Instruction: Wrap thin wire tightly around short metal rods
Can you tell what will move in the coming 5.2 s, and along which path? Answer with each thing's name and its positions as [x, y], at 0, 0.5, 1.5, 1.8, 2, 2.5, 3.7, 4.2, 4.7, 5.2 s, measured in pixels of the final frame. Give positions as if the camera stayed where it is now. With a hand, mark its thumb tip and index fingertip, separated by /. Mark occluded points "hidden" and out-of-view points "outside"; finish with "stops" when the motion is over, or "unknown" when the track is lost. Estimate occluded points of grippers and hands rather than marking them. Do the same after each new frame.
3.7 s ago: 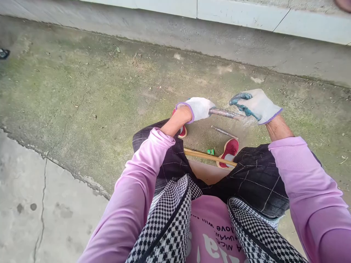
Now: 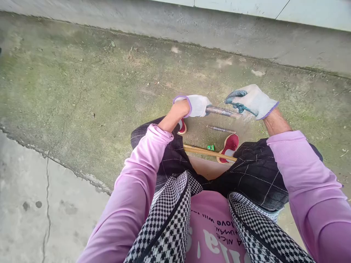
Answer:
thick wire-wrapped rod: [221, 111] [218, 90] [222, 94] [223, 95] [228, 100] [228, 78] [238, 66] [230, 110] [234, 80] [229, 111]
left hand: [208, 113]/[207, 111] [201, 97]/[202, 94] unknown
right hand: [222, 103]/[227, 106] [213, 110]/[214, 110] [235, 90]/[229, 78] [229, 100]/[224, 91] [230, 102]/[225, 97] [232, 99]/[234, 100] [233, 82]/[239, 95] [237, 116]/[245, 117] [233, 94]/[238, 101] [230, 118]/[241, 118]

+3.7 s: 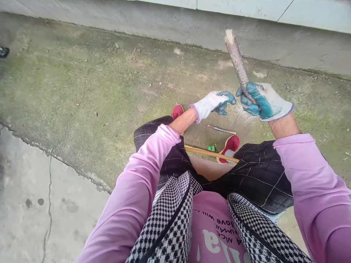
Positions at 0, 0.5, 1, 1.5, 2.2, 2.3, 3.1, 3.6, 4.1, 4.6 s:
thick wire-wrapped rod: [240, 67] [232, 111] [235, 80] [230, 112] [229, 91] [226, 94] [224, 118] [237, 86] [233, 108] [228, 105]
left hand: [235, 98]/[234, 102] [215, 110]/[214, 110] [226, 109]/[230, 110] [216, 110]/[218, 113] [227, 100]/[227, 97] [224, 101]/[226, 98] [214, 110]/[214, 111] [225, 103]/[228, 102] [222, 110]/[221, 111] [217, 108]/[222, 107]
right hand: [234, 83]/[240, 96] [238, 117]/[246, 117] [234, 94]/[239, 101] [231, 119]/[242, 119] [228, 102]/[230, 108] [224, 108]/[229, 109] [227, 127]/[237, 122] [232, 101]/[240, 101] [234, 116]/[240, 114] [227, 116]/[230, 115]

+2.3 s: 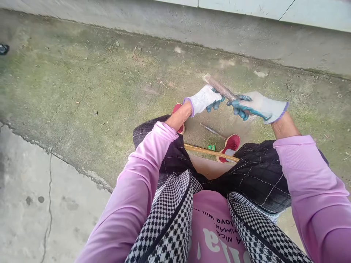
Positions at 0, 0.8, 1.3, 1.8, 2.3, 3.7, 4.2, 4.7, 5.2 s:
thick wire-wrapped rod: [227, 93] [225, 117] [238, 84] [233, 108] [228, 104] [230, 111] [233, 94] [234, 104] [230, 106]
left hand: [224, 100]/[227, 97] [215, 109]/[214, 110] [225, 102]/[229, 101] [222, 109]/[222, 110] [218, 107]/[222, 106] [216, 106]/[218, 106] [218, 103]/[221, 103] [222, 107]/[224, 108] [220, 101]/[220, 102]
right hand: [224, 107]/[229, 108] [227, 126]/[237, 122] [233, 100]/[240, 100] [234, 116]/[240, 113] [227, 115]/[231, 114] [235, 117]/[239, 119] [228, 107]/[234, 106] [235, 113]/[242, 111] [232, 120]/[234, 115]

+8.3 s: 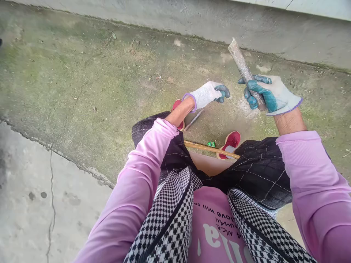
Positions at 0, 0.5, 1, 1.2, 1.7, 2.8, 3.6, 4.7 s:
thick wire-wrapped rod: [246, 75] [231, 109] [237, 85] [237, 84] [231, 105] [237, 83] [236, 93] [237, 84]
left hand: [223, 98]/[228, 99] [215, 98]/[219, 100] [219, 102]/[226, 103] [216, 102]/[222, 103] [218, 102]/[218, 104] [217, 99]/[225, 100] [217, 99]/[222, 101] [220, 100]/[222, 97]
right hand: [240, 85]/[242, 86] [232, 118]/[240, 116] [234, 100]/[241, 98] [231, 97]/[239, 94] [235, 115]/[240, 112] [235, 97]/[239, 97] [238, 105]/[244, 103] [232, 99]/[241, 97]

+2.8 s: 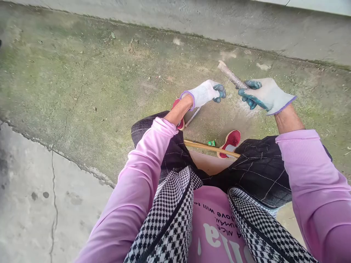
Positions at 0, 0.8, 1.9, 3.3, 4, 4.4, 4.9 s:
thick wire-wrapped rod: [237, 82] [236, 92] [237, 83] [230, 97] [236, 87] stops
left hand: [217, 98]/[225, 99] [217, 98]/[222, 100] [220, 98]/[222, 96] [215, 96]/[218, 97] [216, 98]/[222, 98] [220, 94]/[224, 93] [216, 88]/[224, 86]
right hand: [234, 96]/[239, 96] [238, 104]/[244, 102] [232, 98]/[241, 96] [233, 114]/[234, 109] [234, 99]/[243, 99] [233, 104]/[237, 100] [233, 102]/[235, 97]

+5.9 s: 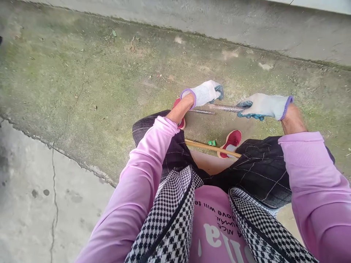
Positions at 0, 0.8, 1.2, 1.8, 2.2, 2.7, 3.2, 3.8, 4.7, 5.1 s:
thick wire-wrapped rod: [231, 109] [241, 84] [241, 84] [233, 103] [239, 84] [239, 88] [233, 103] [271, 69] [247, 91] [259, 79]
left hand: [223, 96]/[221, 99] [226, 89]/[231, 89] [226, 88]/[228, 90] [219, 97]/[222, 99] [224, 92]/[227, 92] [222, 93]/[226, 94] [216, 99]/[219, 102] [244, 82]/[251, 80] [240, 77]/[238, 74] [241, 87]/[247, 85]
right hand: [234, 120]/[240, 113] [234, 97]/[240, 95] [236, 99]/[240, 97] [238, 112]/[241, 111] [234, 97]/[240, 96] [239, 104]/[236, 102] [236, 113]/[239, 112] [258, 87]/[257, 83] [249, 103]/[247, 103] [254, 90]/[260, 93]

